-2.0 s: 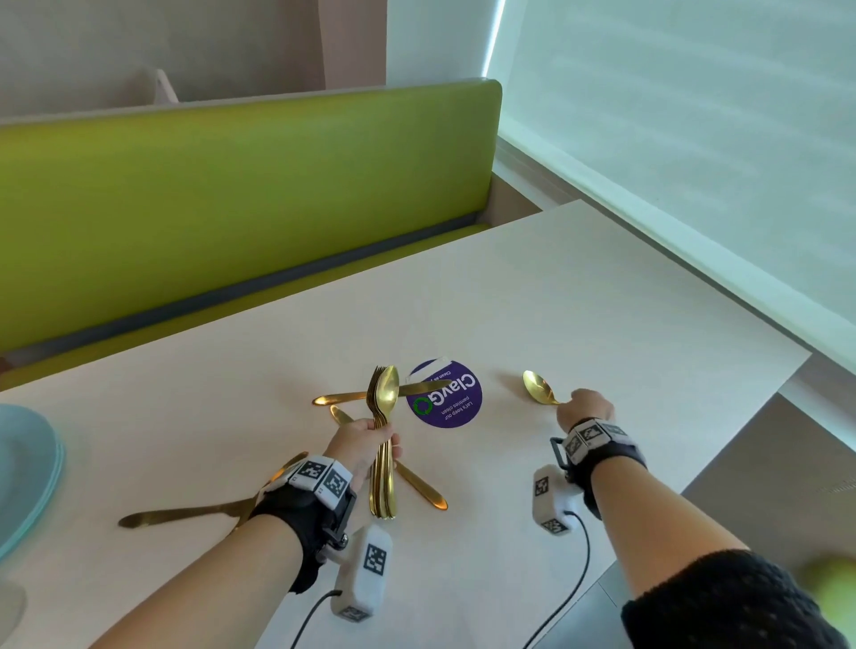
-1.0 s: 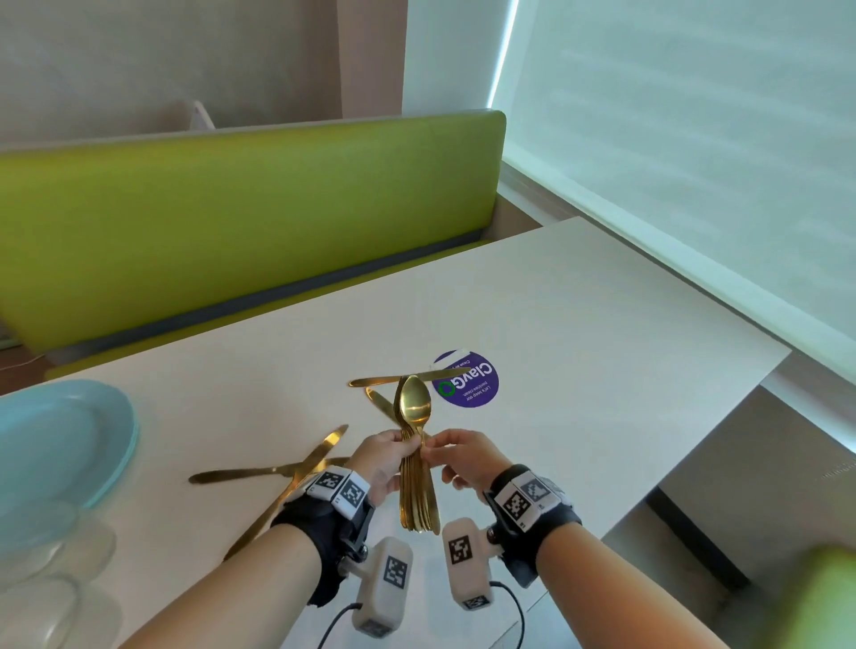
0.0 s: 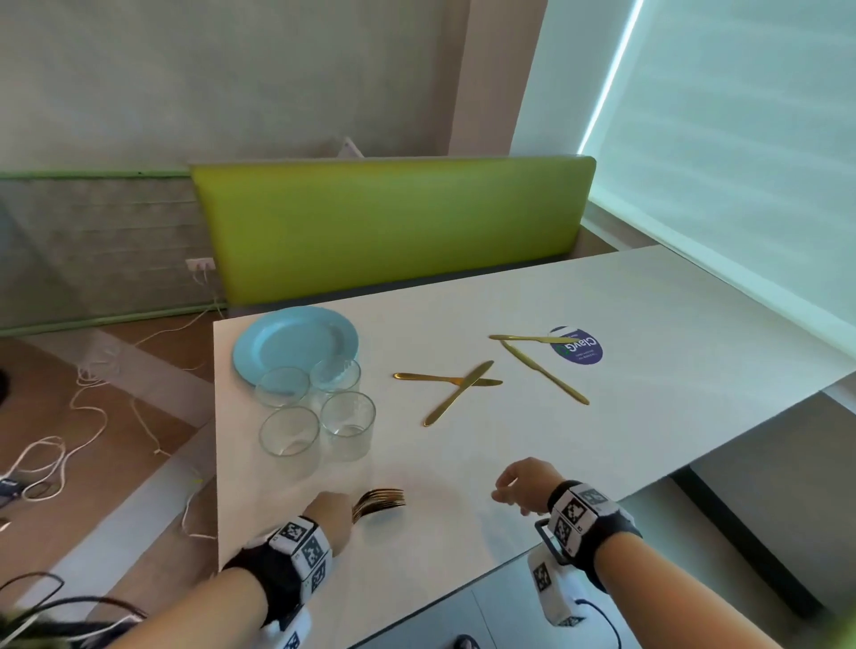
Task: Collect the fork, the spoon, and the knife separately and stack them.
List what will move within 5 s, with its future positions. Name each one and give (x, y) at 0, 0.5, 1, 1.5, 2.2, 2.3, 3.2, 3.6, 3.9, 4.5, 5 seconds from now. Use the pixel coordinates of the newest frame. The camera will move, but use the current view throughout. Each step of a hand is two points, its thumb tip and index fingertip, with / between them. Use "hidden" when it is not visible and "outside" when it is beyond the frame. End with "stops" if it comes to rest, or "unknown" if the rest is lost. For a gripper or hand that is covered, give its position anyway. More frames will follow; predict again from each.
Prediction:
bunch of gold forks and spoons: (350, 511) (332, 518) (343, 525) stops
gold knife: (457, 393) (457, 393) (457, 393) (457, 391) (479, 388) (491, 388) (527, 401) (503, 381) (499, 379) (484, 376) (461, 374)
gold knife: (447, 379) (447, 379) (447, 379) (447, 379) (447, 379) (447, 379) (449, 381) (482, 357) (496, 363) (488, 363) (467, 361)
left hand: (349, 510)/(346, 510) (340, 531)/(322, 514) (383, 480)/(371, 465) (448, 388)/(446, 392) (477, 403)/(475, 405) (492, 396)/(487, 401) (435, 374)/(436, 378) (486, 356)/(487, 361) (501, 366)/(507, 372) (492, 370)/(501, 366) (467, 367)/(477, 362)
right hand: (491, 490)/(496, 488) (478, 484)/(485, 482) (500, 463)/(506, 460) (531, 402)/(535, 403) (493, 392)/(500, 404) (490, 386)/(495, 400) (527, 391)/(526, 396) (506, 368)/(505, 373) (503, 365)/(502, 371) (491, 363)/(491, 365) (555, 374)/(551, 377)

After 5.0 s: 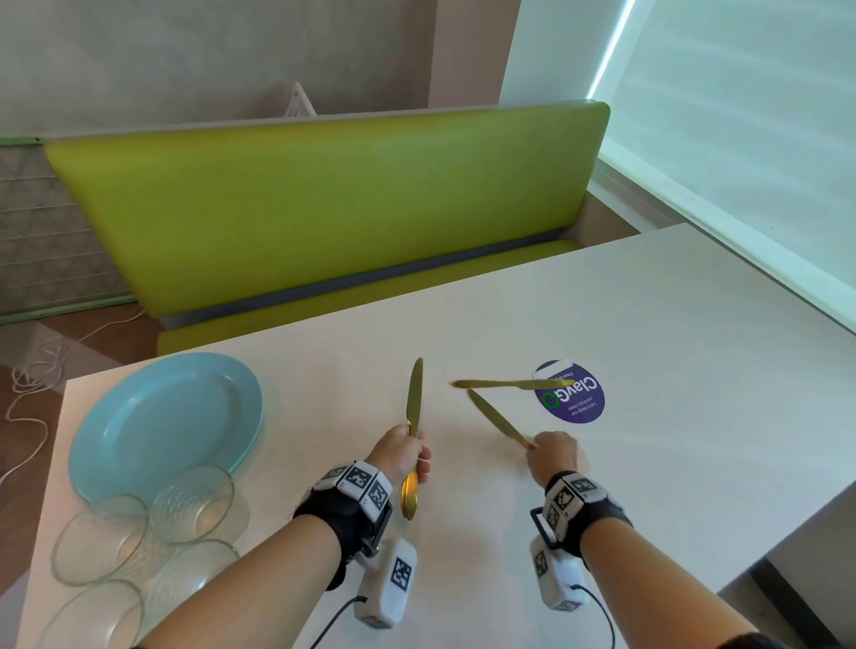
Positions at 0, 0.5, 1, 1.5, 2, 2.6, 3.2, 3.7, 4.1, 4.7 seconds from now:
gold knife: (522, 439) (515, 460) (432, 430) (396, 421) (396, 408) (416, 429) hidden hidden hidden hidden
gold knife: (514, 384) (514, 384) (514, 384) (514, 384) (514, 384) (519, 422) (404, 606) outside outside outside
left hand: (412, 449)/(426, 440) (409, 437)/(421, 432) (429, 422)/(440, 431) (402, 415)/(408, 421) (404, 401)/(409, 407) (424, 427)/(430, 428) (411, 580)/(416, 601) outside outside outside
right hand: (538, 449)/(533, 446) (526, 465)/(524, 466) (431, 437)/(436, 447) (472, 403)/(476, 416) (491, 380)/(505, 401) (512, 433)/(517, 444) (416, 626)/outside outside outside outside

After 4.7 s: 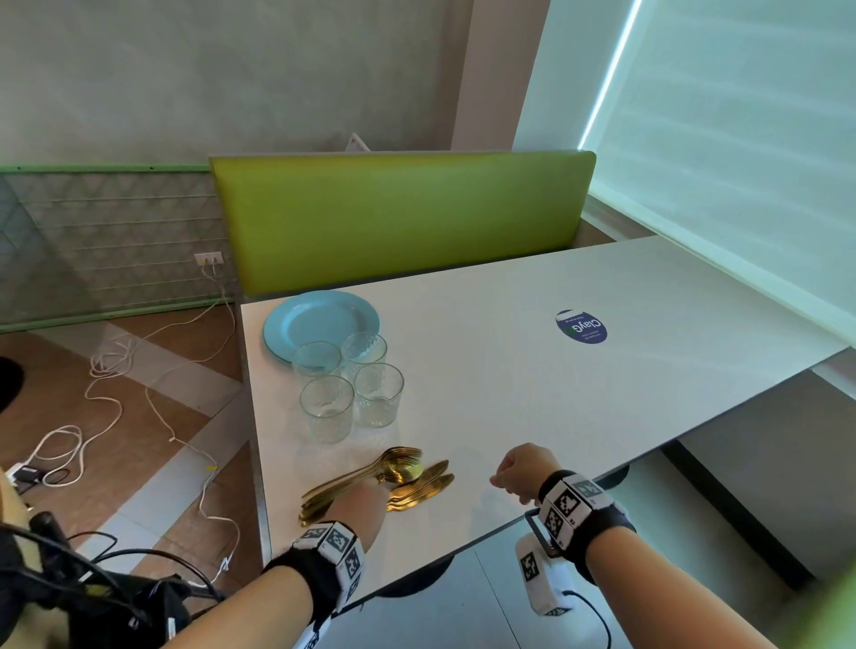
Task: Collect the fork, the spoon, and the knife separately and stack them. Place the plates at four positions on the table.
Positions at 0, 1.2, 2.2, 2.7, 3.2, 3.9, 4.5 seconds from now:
light blue plate: (321, 328) (321, 328) (373, 251) (493, 282) (583, 351) (551, 404) (551, 406)
light blue plate: hidden hidden (370, 258) (464, 293) (431, 293) (430, 303) (439, 308)
left hand: (370, 489)/(388, 474) (276, 332)/(260, 331) (313, 247)/(312, 252) (409, 246)/(416, 268) (386, 264)/(382, 278) (382, 276)/(382, 288) (391, 275)/(391, 289)
right hand: (491, 477)/(503, 483) (383, 326)/(390, 325) (431, 269)/(433, 252) (554, 307)/(552, 294) (618, 385)/(619, 372) (570, 441)/(573, 443) (561, 435)/(569, 440)

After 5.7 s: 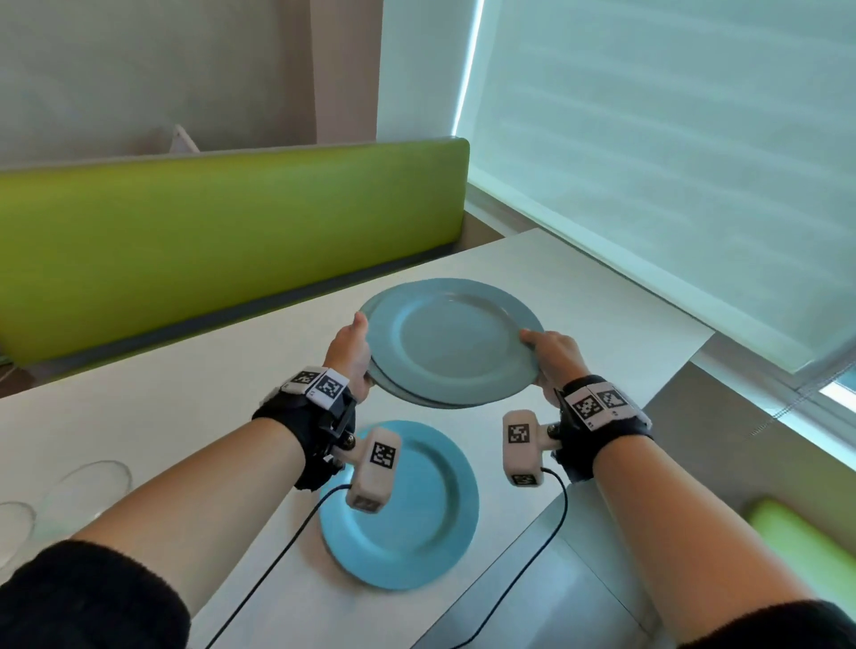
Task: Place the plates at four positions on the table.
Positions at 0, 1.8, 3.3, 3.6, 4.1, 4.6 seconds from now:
light blue plate: (456, 340) (547, 395) stops
light blue plate: (441, 347) (414, 333) (355, 347) (355, 355) (329, 363) (312, 358)
light blue plate: hidden hidden (242, 338) (173, 332) (178, 338) (185, 342)
left hand: (360, 310)/(380, 326) (367, 314)/(364, 325) (167, 326)/(182, 333) (77, 329)/(92, 340) (84, 341)/(96, 348) (94, 344)/(110, 352)
right hand: (519, 336)/(517, 340) (567, 426)/(569, 432) (415, 354)/(408, 348) (404, 361)/(395, 350) (351, 377)/(359, 379) (320, 376)/(335, 379)

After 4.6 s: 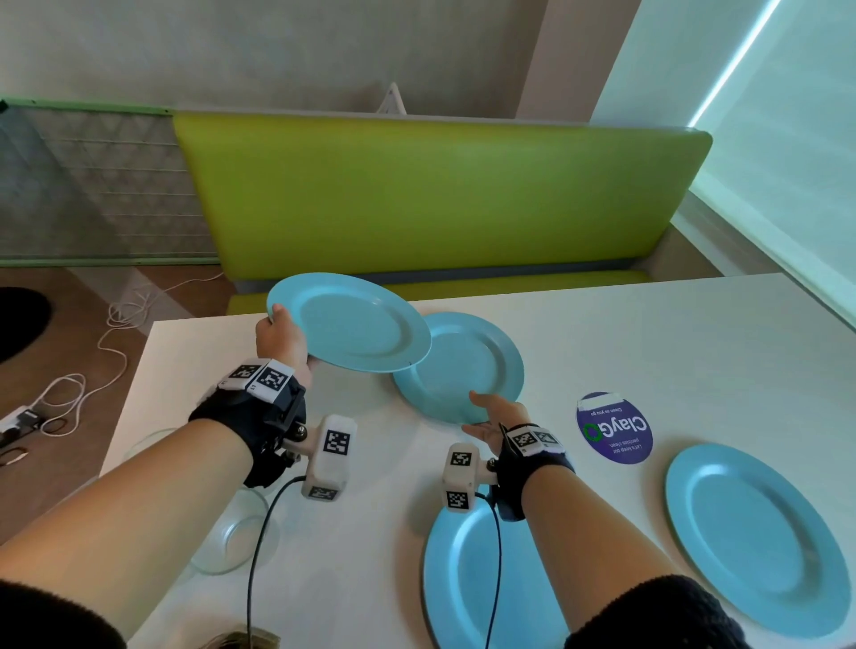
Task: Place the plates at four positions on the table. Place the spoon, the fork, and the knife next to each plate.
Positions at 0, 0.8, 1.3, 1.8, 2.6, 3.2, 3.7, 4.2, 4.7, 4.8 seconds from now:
bunch of gold forks and spoons: hidden hidden hidden hidden hidden (245, 628) (245, 628) (245, 628) (230, 619) (231, 619)
light blue plate: (349, 322) (473, 340) (623, 370) (632, 358) (630, 347) stops
left hand: (278, 306)/(287, 312) (415, 312)/(424, 319) (462, 324)/(461, 324) (463, 326)/(464, 324) (466, 346)/(466, 346) (450, 447)/(455, 453) outside outside/(188, 617) outside/(193, 635) outside/(189, 636)
right hand: (463, 398)/(476, 401) (543, 378)/(534, 370) (653, 409)/(652, 403) (643, 385)/(642, 394) (631, 377)/(636, 382) (642, 493)/(632, 479) outside outside outside outside

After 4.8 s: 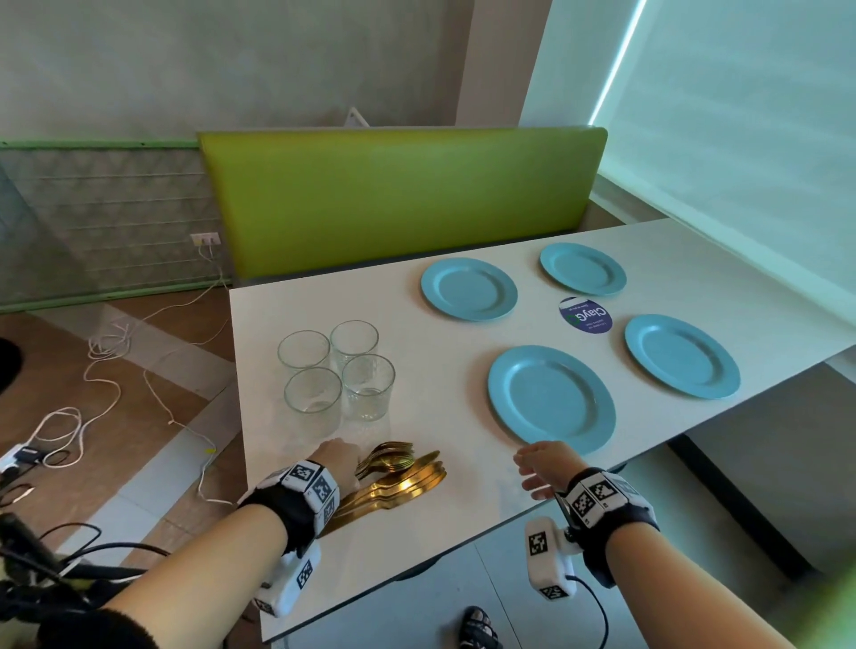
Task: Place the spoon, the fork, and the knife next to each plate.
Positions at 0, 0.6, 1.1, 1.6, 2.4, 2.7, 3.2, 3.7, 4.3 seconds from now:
bunch of gold forks and spoons: (361, 468) (367, 451) (475, 414) (541, 377) (525, 340) (522, 342) (517, 346) (534, 344) (613, 345)
gold spoon: hidden hidden hidden (570, 364) (620, 377) (609, 374) (603, 375) (614, 386) (614, 386)
gold spoon: hidden hidden hidden hidden (547, 327) (545, 329) (537, 333) (553, 332) (634, 330)
left hand: (363, 476)/(350, 460) (367, 455)/(361, 451) (488, 417)/(490, 422) (561, 372)/(567, 372) (547, 335)/(553, 328) (545, 338)/(550, 330) (539, 342)/(542, 334) (557, 339)/(555, 333) (637, 341)/(643, 331)
right hand: (517, 461)/(516, 462) (517, 468)/(515, 467) (494, 398)/(488, 415) (568, 360)/(570, 362) (617, 376)/(608, 377) (600, 373)/(601, 382) (600, 374)/(599, 380) (631, 352)/(626, 351) (635, 327)/(639, 327)

